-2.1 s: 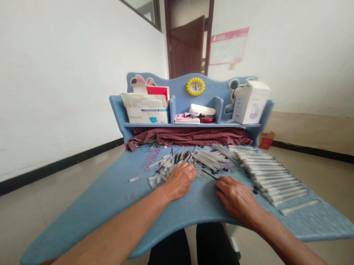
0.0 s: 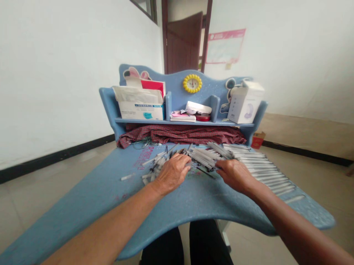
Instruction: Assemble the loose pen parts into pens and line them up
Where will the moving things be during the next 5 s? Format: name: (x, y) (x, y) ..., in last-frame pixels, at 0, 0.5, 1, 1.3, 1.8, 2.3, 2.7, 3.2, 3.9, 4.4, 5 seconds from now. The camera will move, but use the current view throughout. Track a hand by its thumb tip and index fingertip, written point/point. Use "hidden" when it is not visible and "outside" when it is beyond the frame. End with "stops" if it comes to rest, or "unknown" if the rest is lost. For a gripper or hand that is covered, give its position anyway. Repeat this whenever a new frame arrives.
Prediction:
thin black ink refill: (206, 172) (206, 172) (204, 160) (203, 153) (210, 154) (225, 144) (230, 142) (232, 141) (228, 143) (224, 145) hidden
translucent pen barrel: hidden hidden hidden hidden hidden hidden hidden (201, 151) (204, 155) (204, 159) (193, 162)
left hand: (188, 167)/(190, 165) (184, 162)/(184, 161) (184, 163)/(183, 162) (186, 164)/(185, 163) (186, 169)/(189, 165) (195, 164)/(198, 164) (204, 165)/(207, 168) (203, 156)/(204, 154) (205, 159)/(205, 158) (206, 162)/(205, 163) (200, 151)/(195, 152)
right hand: (219, 171)/(218, 172) (204, 164)/(205, 163) unknown

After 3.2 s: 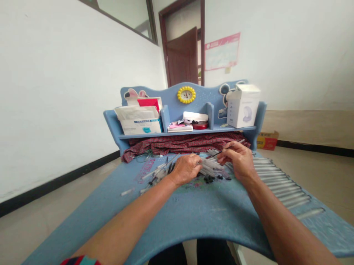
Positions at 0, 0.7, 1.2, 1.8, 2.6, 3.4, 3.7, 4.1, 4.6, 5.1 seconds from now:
thin black ink refill: (224, 151) (219, 154) (214, 157) hidden hidden hidden hidden hidden hidden hidden
translucent pen barrel: (198, 162) (199, 166) (197, 172) (184, 176) (190, 170) (193, 173) (194, 174) stops
small black pen tip: hidden hidden hidden (210, 175) (202, 164) (200, 165) (200, 166) (198, 172) (196, 176) (195, 176)
left hand: (200, 167)/(201, 165) (200, 170)/(200, 169) (199, 175)/(199, 176) (191, 165)/(187, 165) (192, 172)/(189, 172) (192, 174)/(191, 175) (192, 175)/(191, 175) (191, 177)/(192, 179) (188, 180)/(190, 184) (187, 181)/(188, 184)
right hand: (223, 153)/(225, 150) (216, 157)/(219, 154) (211, 159)/(213, 157) (212, 177)/(210, 178) (202, 170)/(206, 166) (200, 171)/(200, 165) (202, 170)/(201, 164) (200, 174)/(200, 169) (197, 179)/(196, 177) (196, 180)/(195, 179)

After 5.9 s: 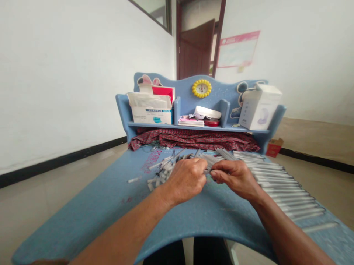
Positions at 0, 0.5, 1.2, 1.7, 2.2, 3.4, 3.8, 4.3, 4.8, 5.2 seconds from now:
translucent pen barrel: (207, 171) (207, 171) (206, 171) (207, 172) (206, 172) (209, 159) stops
left hand: (200, 173)/(202, 176) (199, 174)/(202, 177) (199, 175)/(202, 178) (199, 175)/(202, 178) (198, 174)/(201, 177) (200, 165)/(199, 171) stops
right hand: (211, 174)/(214, 180) (210, 176)/(211, 174) (210, 175)/(213, 178) (210, 173)/(216, 182) (208, 174)/(216, 184) (216, 161)/(222, 178) (214, 162)/(221, 178) (215, 160)/(214, 167) (215, 160)/(215, 170) (214, 160)/(214, 171)

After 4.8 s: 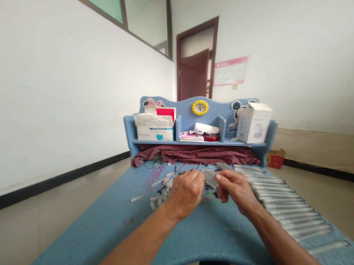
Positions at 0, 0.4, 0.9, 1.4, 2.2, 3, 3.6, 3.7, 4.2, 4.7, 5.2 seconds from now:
translucent pen barrel: (210, 174) (210, 174) (209, 174) (210, 173) (212, 165) (202, 172) (206, 171) (205, 170) (201, 180) (200, 176) (200, 176)
left hand: (200, 181)/(200, 187) (200, 180)/(200, 187) (200, 181)/(201, 187) (201, 181)/(201, 187) (198, 170)/(198, 176) (198, 166)/(199, 169) (193, 176)/(197, 168) (193, 175)/(197, 168) (188, 172)/(195, 170) (191, 172)/(195, 165) (187, 161)/(188, 160)
right hand: (216, 176)/(217, 186) (215, 176)/(216, 186) (215, 176)/(216, 186) (216, 176)/(216, 186) (229, 165)/(227, 172) (211, 185)/(212, 186) (214, 183)/(212, 181) (215, 184)/(213, 181) (214, 189)/(212, 192) (215, 188)/(211, 188) (212, 192)/(208, 189)

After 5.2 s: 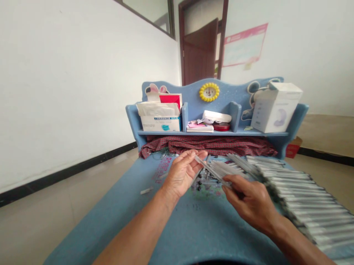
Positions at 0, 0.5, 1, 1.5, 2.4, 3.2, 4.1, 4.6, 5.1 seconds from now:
translucent pen barrel: (211, 172) (213, 176) (212, 177) (210, 174) (210, 177) (211, 176) (213, 180) (210, 175) (216, 176)
left hand: (196, 154)/(197, 154) (200, 159)/(202, 161) (201, 160)/(203, 163) (198, 155)/(203, 161) (200, 159)/(198, 162) (201, 159)/(201, 162) (205, 161)/(200, 169) (202, 159)/(198, 168) (206, 161)/(205, 173)
right hand: (225, 189)/(221, 186) (221, 187)/(219, 189) (220, 192)/(219, 198) (218, 187)/(217, 188) (219, 190)/(218, 191) (221, 188)/(219, 190) (221, 191)/(219, 193) (220, 186)/(217, 186) (222, 183)/(219, 184)

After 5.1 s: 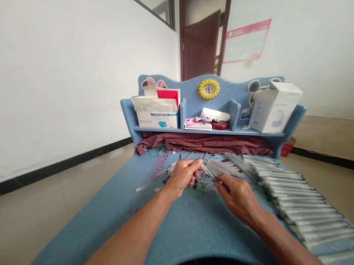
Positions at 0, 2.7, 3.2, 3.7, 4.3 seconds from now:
left hand: (202, 161)/(201, 172) (192, 174)/(193, 178) (194, 175)/(193, 178) (201, 174)/(205, 170) (206, 174)/(206, 178)

